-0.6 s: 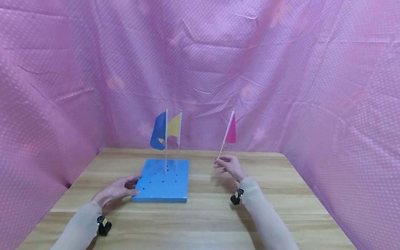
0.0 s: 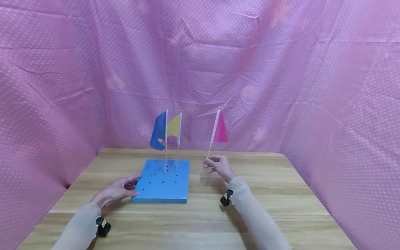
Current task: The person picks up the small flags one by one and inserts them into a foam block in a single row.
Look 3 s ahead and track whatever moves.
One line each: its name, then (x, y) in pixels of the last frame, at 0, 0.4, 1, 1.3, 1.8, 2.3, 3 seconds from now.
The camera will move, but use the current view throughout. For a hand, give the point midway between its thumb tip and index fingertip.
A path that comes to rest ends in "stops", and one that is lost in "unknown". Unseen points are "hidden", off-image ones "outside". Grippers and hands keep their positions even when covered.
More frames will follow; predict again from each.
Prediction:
small pink flag: (217, 134) (207, 133) (200, 131) (195, 132) (189, 135) (184, 138) (185, 138)
right hand: (202, 160) (195, 160) (188, 158) (183, 158) (177, 161) (173, 164) (174, 165)

